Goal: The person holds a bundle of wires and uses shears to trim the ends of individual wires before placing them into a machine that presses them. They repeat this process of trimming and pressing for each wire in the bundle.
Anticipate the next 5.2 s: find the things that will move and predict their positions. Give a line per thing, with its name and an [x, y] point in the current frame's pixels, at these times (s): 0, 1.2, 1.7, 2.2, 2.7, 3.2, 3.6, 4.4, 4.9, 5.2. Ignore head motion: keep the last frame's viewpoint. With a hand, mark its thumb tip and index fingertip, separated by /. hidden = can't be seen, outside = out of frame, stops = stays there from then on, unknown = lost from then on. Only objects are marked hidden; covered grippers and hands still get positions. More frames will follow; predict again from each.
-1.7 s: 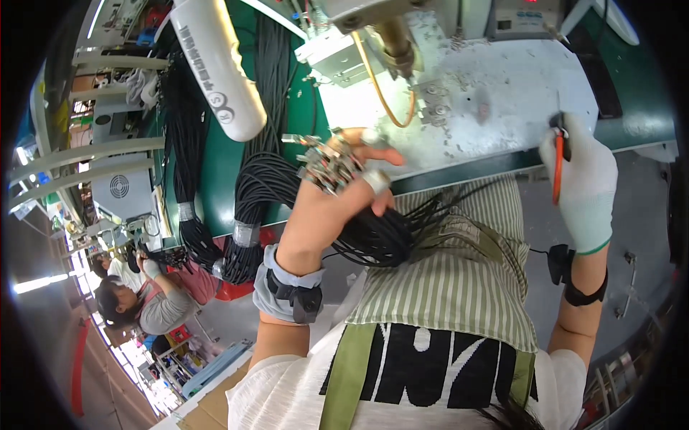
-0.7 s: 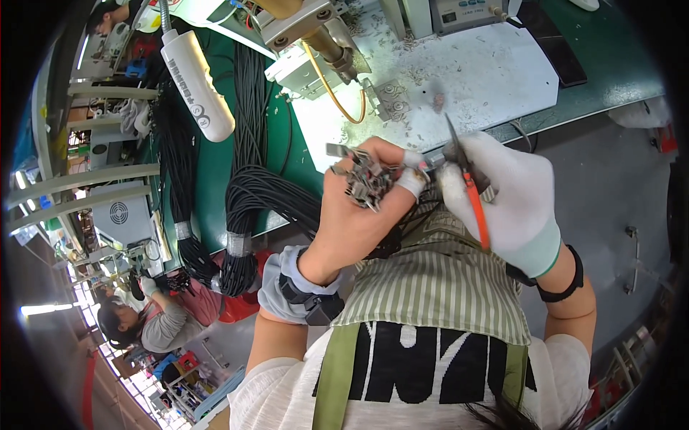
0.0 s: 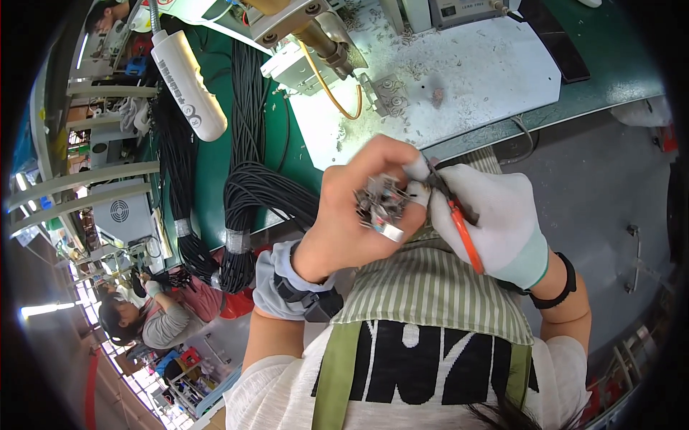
bundle of black cables with metal plugs: [296, 200] [342, 216] [336, 203] [335, 201] [333, 214] [278, 201] [276, 203] [286, 204] [295, 208] [297, 205]
orange-handled shears: [455, 209] [411, 91] [396, 74] [396, 72] [416, 84] [459, 188] [440, 181] [467, 195] [453, 219] [462, 213]
left hand: [416, 190]/[411, 168] [356, 100]/[349, 93] [354, 101]/[352, 95] [356, 101]/[355, 96] [343, 121]/[346, 113] [388, 217]/[377, 153] [393, 224]/[382, 189] [403, 212]/[403, 189] [418, 199]/[406, 183] [422, 193]/[407, 175]
right hand: [437, 203]/[448, 195] [392, 89]/[405, 107] [375, 79]/[395, 98] [373, 80]/[395, 101] [392, 80]/[400, 98] [444, 164]/[439, 138] [411, 183]/[425, 204] [441, 197]/[451, 209] [465, 201]/[459, 180] [473, 190]/[464, 168]

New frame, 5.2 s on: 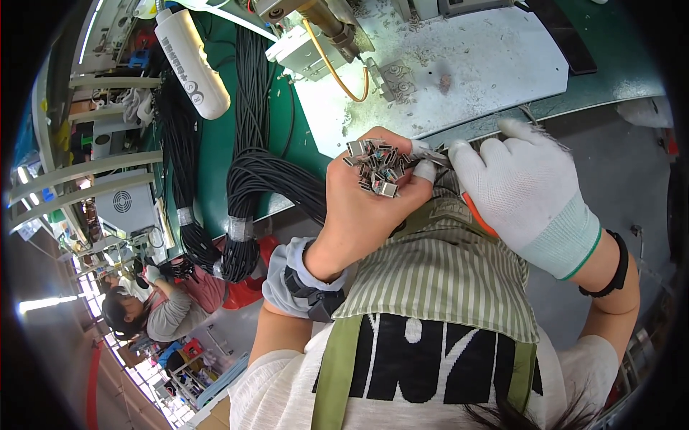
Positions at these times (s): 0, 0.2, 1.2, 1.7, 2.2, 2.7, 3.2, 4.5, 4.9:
bundle of black cables with metal plugs: [298, 185] [298, 187] [284, 177] [339, 191] [338, 183] [338, 176] [333, 192] [291, 179] [287, 175]
orange-handled shears: [464, 193] [465, 192] [457, 187] [403, 67] [402, 57] [402, 53] [449, 72] [473, 167] [445, 175]
left hand: [424, 174]/[408, 155] [417, 164]/[404, 148] [380, 146]/[379, 136] [358, 84]/[356, 80] [361, 86]/[356, 83] [368, 78]/[364, 78] [338, 107]/[339, 94] [415, 177]/[410, 160] [399, 170]/[392, 151]
right hand: [475, 171]/[466, 148] [465, 185]/[463, 167] [439, 176]/[447, 177] [380, 67]/[400, 83] [381, 66]/[398, 76] [382, 65]/[401, 75] [430, 73]/[437, 87] [441, 180]/[447, 180] [447, 162]/[444, 136]

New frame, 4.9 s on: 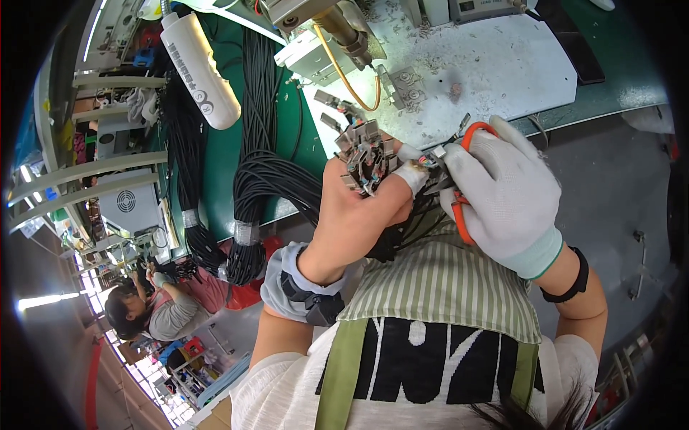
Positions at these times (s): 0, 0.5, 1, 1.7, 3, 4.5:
bundle of black cables with metal plugs: [298, 184] [312, 188] [311, 188] [292, 182] [344, 201] [350, 194]
orange-handled shears: [458, 188] [473, 203] [453, 190] [470, 172] [444, 101] [412, 70]
left hand: [412, 182]/[405, 162] [427, 182]/[430, 158] [425, 170]/[416, 147] [377, 149]/[372, 142] [356, 101]/[355, 105] [371, 90]/[366, 105]
right hand: [460, 174]/[458, 148] [452, 195]/[459, 190] [450, 175]/[454, 149] [444, 160]/[449, 166] [418, 104]/[429, 122] [383, 80]/[404, 85]

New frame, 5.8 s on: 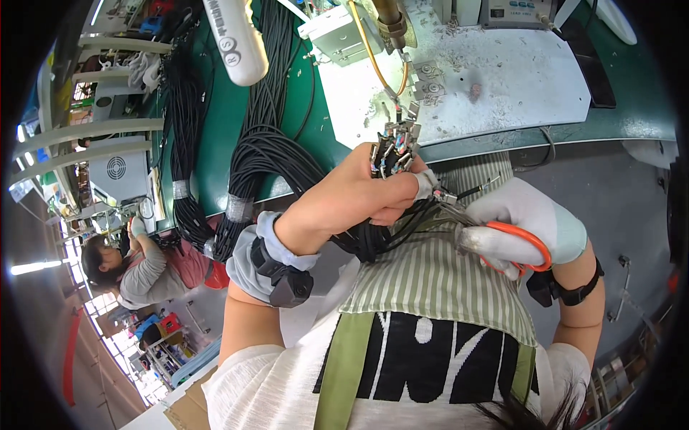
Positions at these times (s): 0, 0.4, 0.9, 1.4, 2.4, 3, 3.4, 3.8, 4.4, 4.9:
bundle of black cables with metal plugs: [301, 170] [298, 174] [299, 171] [302, 173] [309, 178] [317, 181] [311, 175] [313, 175] [318, 178] [315, 185]
orange-handled shears: [493, 229] [489, 238] [490, 232] [494, 201] [466, 185] [479, 194] [478, 190] [474, 195] [470, 203] [479, 215]
left hand: [414, 184]/[424, 174] [421, 191]/[430, 183] [429, 196]/[434, 186] [426, 178]/[432, 170] [421, 189]/[427, 154] [432, 220]/[429, 206] [426, 196]/[421, 174] [426, 199]/[423, 174] [437, 189]/[422, 173] [437, 188]/[428, 165]
right hand: [468, 236]/[487, 255] [466, 249]/[490, 259] [465, 242]/[488, 250] [473, 201]/[488, 200] [439, 186]/[441, 181] [461, 194]/[447, 198] [468, 169]/[457, 188] [455, 195]/[457, 207] [484, 200]/[483, 179] [466, 217]/[475, 208]

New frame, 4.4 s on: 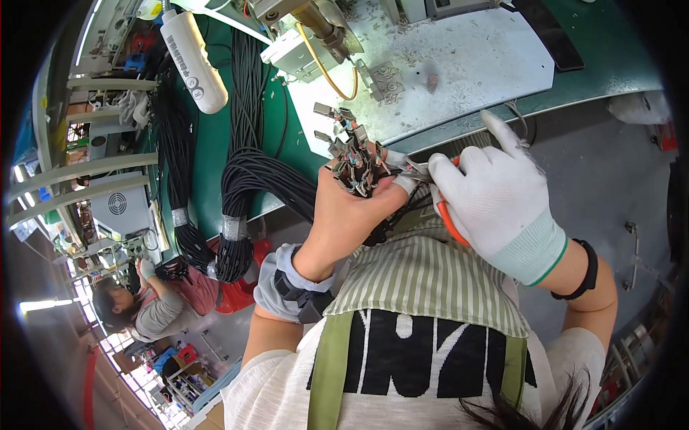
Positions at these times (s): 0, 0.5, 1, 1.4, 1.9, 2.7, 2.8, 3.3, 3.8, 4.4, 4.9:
bundle of black cables with metal plugs: [293, 186] [291, 193] [294, 195] [290, 190] [335, 202] [335, 186] [336, 187] [335, 187] [281, 169] [276, 175] [282, 179]
orange-handled shears: [439, 188] [448, 198] [439, 193] [436, 190] [408, 87] [388, 65] [389, 64] [387, 64] [460, 121] [430, 154] [423, 186]
left hand: [405, 181]/[389, 168] [404, 179]/[392, 159] [407, 177]/[396, 162] [402, 167]/[395, 159] [349, 99]/[342, 97] [357, 94]/[352, 85] [356, 94]/[350, 85] [351, 94]/[350, 89] [368, 158]/[372, 149] [382, 160]/[365, 146] [390, 168]/[374, 152]
right hand: [453, 183]/[447, 163] [435, 202]/[445, 192] [434, 174]/[441, 165] [420, 196]/[419, 203] [390, 83]/[405, 97] [366, 69]/[383, 85] [367, 73]/[382, 87] [367, 70]/[378, 85] [450, 109]/[458, 103] [404, 160]/[413, 151] [426, 182]/[439, 172]

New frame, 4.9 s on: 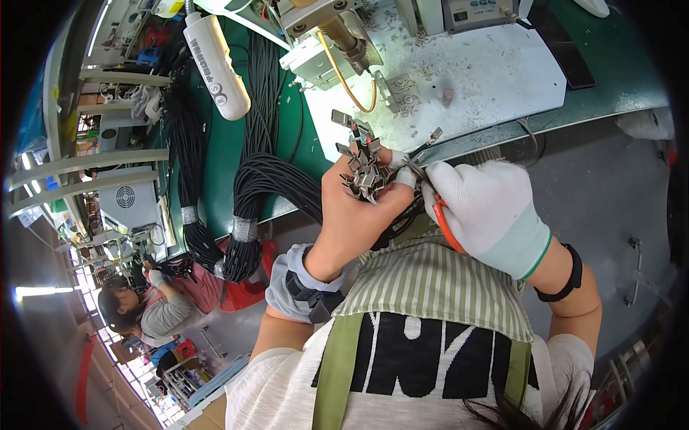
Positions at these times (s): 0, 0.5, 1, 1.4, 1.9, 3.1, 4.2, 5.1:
bundle of black cables with metal plugs: [298, 185] [301, 189] [301, 190] [299, 188] [350, 204] [348, 192] [300, 182] [294, 175]
orange-handled shears: [437, 199] [440, 198] [439, 192] [433, 195] [417, 84] [410, 74] [414, 144] [464, 160]
left hand: [406, 180]/[391, 163] [411, 182]/[395, 161] [403, 173]/[387, 157] [395, 169]/[383, 157] [371, 95]/[360, 94] [375, 102]/[370, 95] [398, 197]/[405, 175] [412, 185]/[411, 165]
right hand: [440, 195]/[453, 186] [445, 186]/[456, 179] [420, 194]/[430, 197] [422, 183]/[432, 183] [398, 85]/[416, 100] [398, 98]/[413, 98] [410, 131]/[425, 123] [438, 152]/[447, 165]

